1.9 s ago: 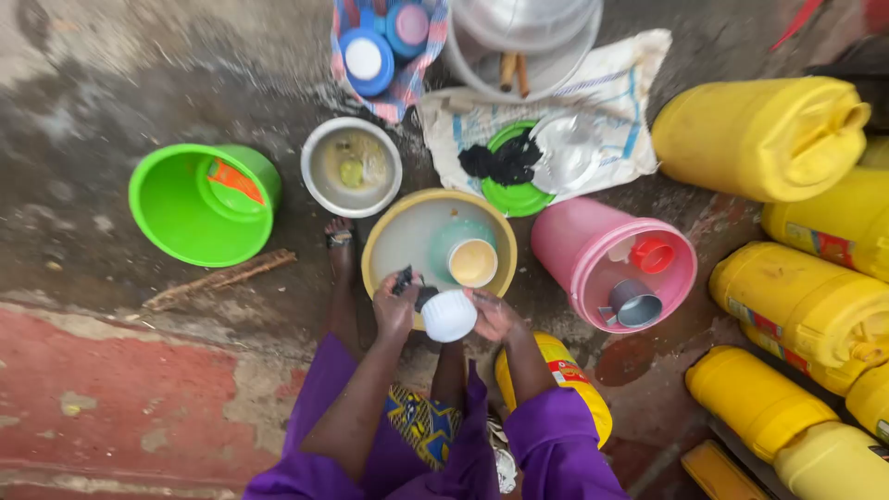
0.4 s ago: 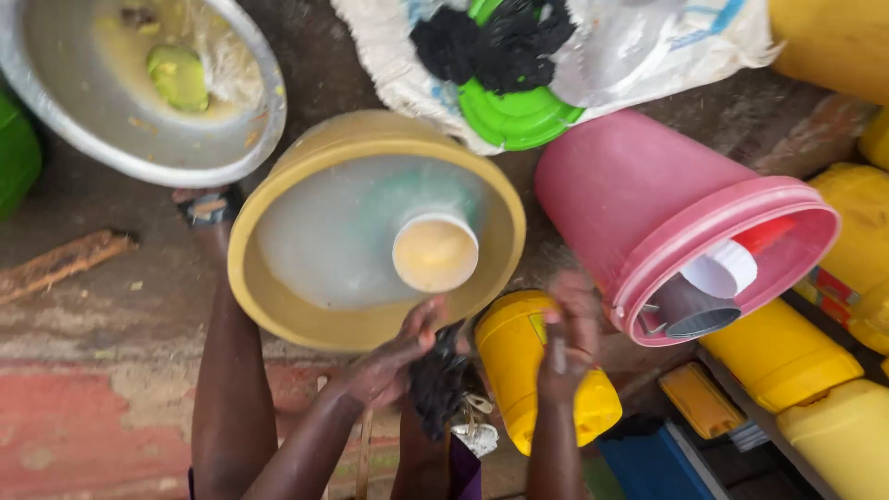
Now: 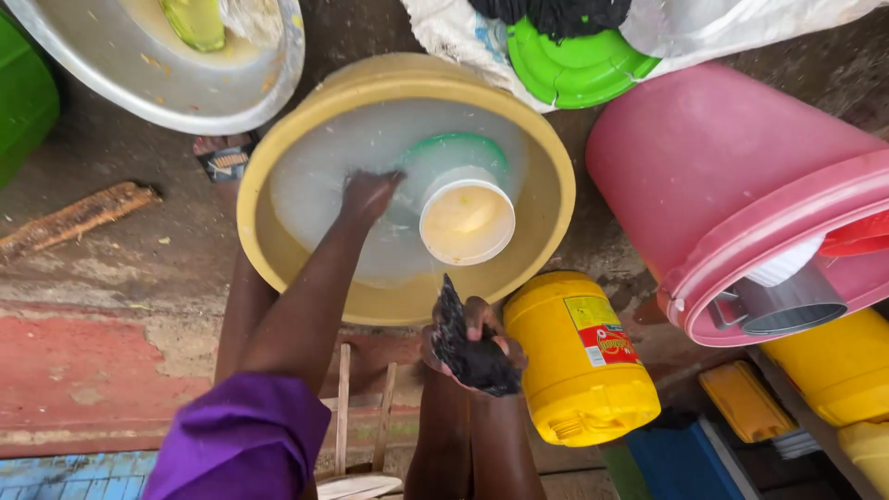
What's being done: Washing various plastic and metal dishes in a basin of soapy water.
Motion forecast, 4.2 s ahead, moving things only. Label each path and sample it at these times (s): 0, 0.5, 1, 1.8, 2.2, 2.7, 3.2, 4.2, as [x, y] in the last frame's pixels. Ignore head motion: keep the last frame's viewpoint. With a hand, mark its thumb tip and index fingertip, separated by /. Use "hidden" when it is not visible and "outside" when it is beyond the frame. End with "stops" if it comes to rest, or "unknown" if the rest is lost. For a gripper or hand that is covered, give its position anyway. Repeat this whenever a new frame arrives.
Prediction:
black scrubbing cloth: [471, 350] [476, 336] [430, 238] [473, 209] [456, 210] [493, 183] [440, 235] [447, 186]
shallow green plastic bowl: [451, 172] [420, 254] [473, 232] [449, 238] [494, 250] [479, 274] [503, 271] [411, 243]
left hand: [408, 170]/[393, 176] [394, 309]/[368, 261] [407, 268]/[419, 243] [411, 250]/[406, 211] [447, 284]/[445, 225] [448, 288]/[445, 220] [444, 286]/[449, 247] [392, 285]/[366, 218]
right hand: [499, 321]/[483, 313] [474, 328]/[465, 308] [418, 267]/[422, 222] [469, 207]/[479, 206] [481, 171]/[486, 187] [468, 188]/[469, 200] [445, 201]/[456, 206] [455, 152]/[457, 157]

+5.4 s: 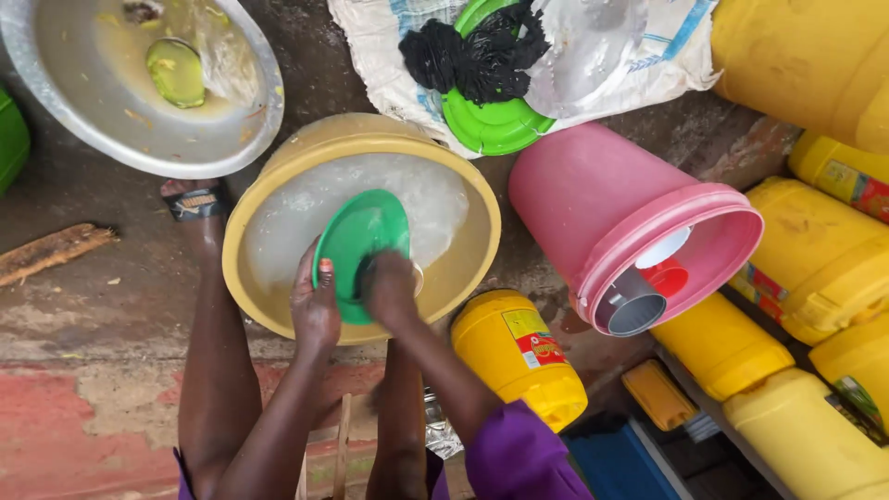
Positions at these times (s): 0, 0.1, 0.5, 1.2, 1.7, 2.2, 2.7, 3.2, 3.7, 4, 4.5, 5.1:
black scrubbing cloth: [367, 276] [348, 263] [378, 219] [435, 197] [356, 287] [339, 229] [398, 241] [357, 313] [439, 231] [426, 229] [394, 238] [383, 248]
shallow green plastic bowl: [361, 256] [382, 253] [395, 251] [345, 268] [347, 251] [403, 267] [343, 232] [377, 256] [376, 271] [354, 249] [363, 268] [380, 299]
left hand: [327, 259]/[324, 235] [331, 264]/[336, 248] [356, 267]/[345, 249] [327, 307]/[293, 260] [301, 274]/[297, 250] [364, 291]/[358, 264] [338, 260]/[304, 226] [341, 266]/[336, 245] [343, 274]/[341, 276] [347, 280]/[338, 256] [335, 260]/[359, 282] [377, 290]/[378, 287]
right hand: [370, 276]/[372, 263] [350, 270]/[353, 255] [381, 228]/[399, 215] [421, 182]/[419, 187] [349, 298]/[357, 269] [352, 218]/[349, 216] [386, 252]/[394, 229] [364, 339]/[355, 281] [453, 215]/[442, 229] [449, 219]/[442, 214] [379, 226]/[382, 226] [378, 222]/[382, 235]

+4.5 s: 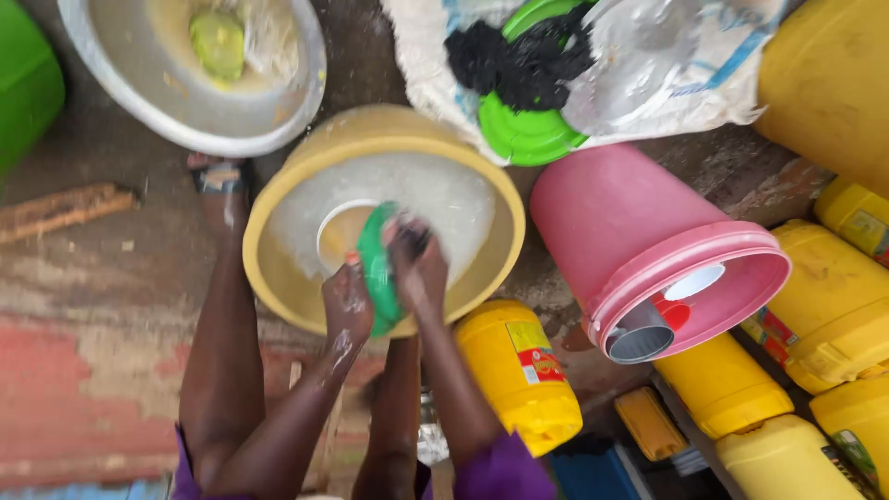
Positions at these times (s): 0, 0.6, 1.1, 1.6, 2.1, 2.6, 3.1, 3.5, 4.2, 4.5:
black scrubbing cloth: [413, 240] [401, 250] [460, 224] [440, 240] [417, 282] [433, 236] [423, 226] [453, 230] hidden hidden
shallow green plastic bowl: [379, 268] [395, 302] [384, 247] [400, 274] [406, 279] [349, 246] [360, 248] [373, 257] [450, 294] [681, 400]
left hand: [353, 258]/[374, 282] [393, 292]/[394, 288] [340, 285]/[349, 276] [351, 270]/[367, 286] [358, 258]/[366, 281] [317, 284]/[325, 257] [295, 270]/[326, 248] [309, 277]/[322, 262] [407, 354]/[403, 339] [633, 442]/[628, 415]
right hand: [398, 227]/[401, 228] [397, 224]/[400, 236] [475, 206]/[464, 197] [432, 241]/[445, 215] [405, 288]/[406, 257] [466, 220]/[447, 209] [422, 216]/[419, 207] [476, 204]/[458, 196] [486, 308]/[467, 288] [534, 356]/[525, 337]

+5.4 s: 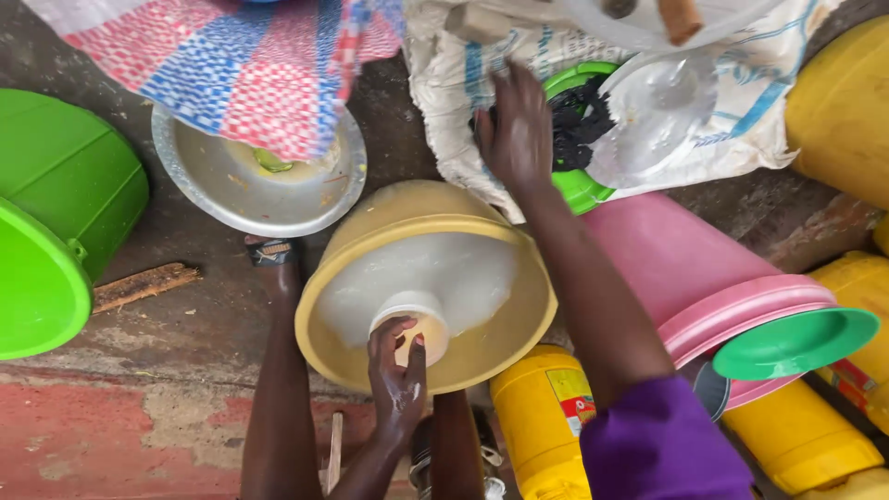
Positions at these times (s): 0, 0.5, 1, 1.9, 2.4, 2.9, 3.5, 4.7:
black scrubbing cloth: hidden hidden [460, 228] [502, 359] [470, 294] [412, 225] outside outside
white plastic tub with orange residue: [410, 329] [429, 273] hidden hidden hidden hidden hidden hidden
beige soap bar: [475, 22] [521, 146] [570, 279] hidden hidden hidden [625, 389] outside
left hand: [417, 339]/[412, 324] [444, 244]/[435, 216] [467, 242]/[457, 229] [505, 390]/[528, 335] [464, 325]/[454, 238] [399, 182]/[442, 197] unknown
right hand: [479, 110]/[493, 70] [439, 38]/outside [540, 276]/[567, 258] [552, 301]/[562, 266] [474, 407]/[468, 342] [465, 343]/[455, 314] [559, 433]/[656, 410] unknown

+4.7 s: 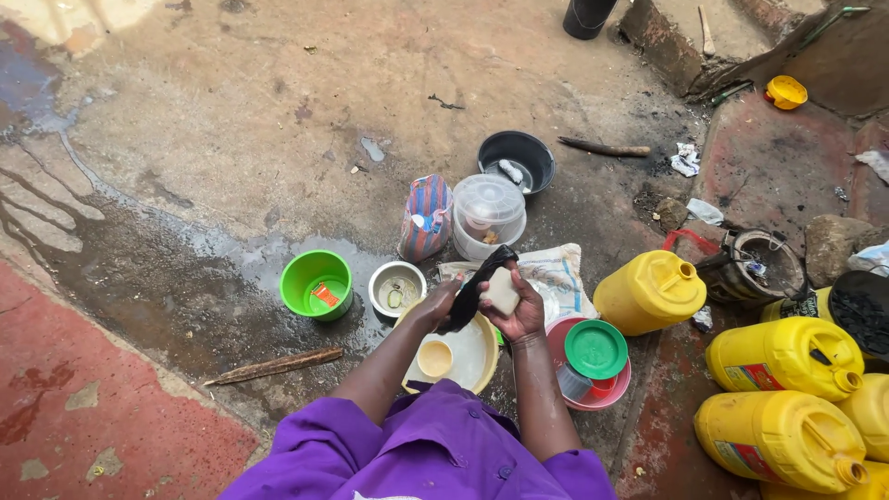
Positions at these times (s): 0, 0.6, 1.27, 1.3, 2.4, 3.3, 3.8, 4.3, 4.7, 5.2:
black scrubbing cloth: [476, 289] [474, 301] [455, 299] [452, 294] [444, 271] [447, 309] [448, 306] [460, 291] [452, 295] [450, 300]
beige soap bar: [501, 292] [518, 310] [531, 308] [527, 313] [448, 297] [469, 285] [479, 288] [469, 307] [460, 325] [466, 313]
left hand: [463, 277]/[478, 288] [461, 300]/[466, 297] [418, 260]/[419, 246] [419, 254]/[419, 239] [441, 269]/[467, 275] [460, 283]/[477, 291] [458, 288]/[478, 287] [472, 290]/[481, 288] [470, 296]/[477, 298] [462, 298]/[468, 306]
right hand: [518, 275]/[509, 266] [535, 288]/[517, 280] [529, 294]/[511, 291] [526, 299]/[506, 294] [435, 283]/[447, 279] [455, 279]/[467, 278] [464, 281]/[476, 278] [460, 308]/[457, 295] [439, 321]/[448, 309] [453, 305]/[456, 303]

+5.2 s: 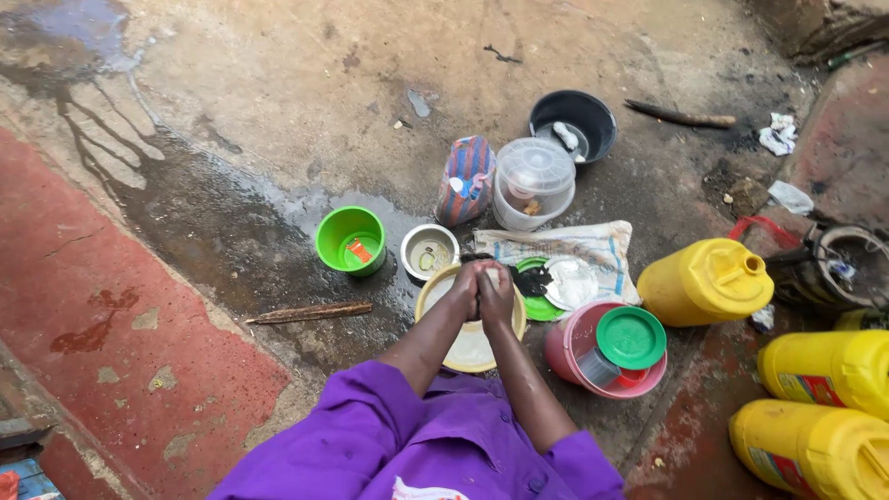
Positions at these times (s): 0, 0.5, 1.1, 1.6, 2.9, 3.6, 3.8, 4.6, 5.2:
black scrubbing cloth: [476, 261] [463, 294] [494, 327] [500, 330] [513, 356] [507, 352] [491, 317] [515, 297] [529, 320]
white plastic tub with orange residue: [470, 304] [470, 304] [470, 304] [470, 304] [470, 304] [470, 304] [489, 304] [499, 256] [478, 293]
beige soap bar: [492, 278] [498, 291] [511, 295] [505, 251] [495, 274] [507, 209] stops
left hand: [489, 261]/[495, 270] [461, 279]/[467, 285] [494, 331]/[500, 330] [496, 334]/[507, 338] [509, 365]/[516, 366] [497, 345]/[509, 342] [483, 311]/[492, 314] [518, 304]/[504, 298] [490, 317]/[465, 324]
right hand: [481, 269]/[484, 267] [484, 285]/[486, 284] [494, 315]/[504, 312] [497, 320]/[501, 310] [506, 328]/[518, 320] [498, 357]/[489, 346] [495, 341]/[497, 341] [507, 299]/[520, 289] [525, 326]/[526, 311]

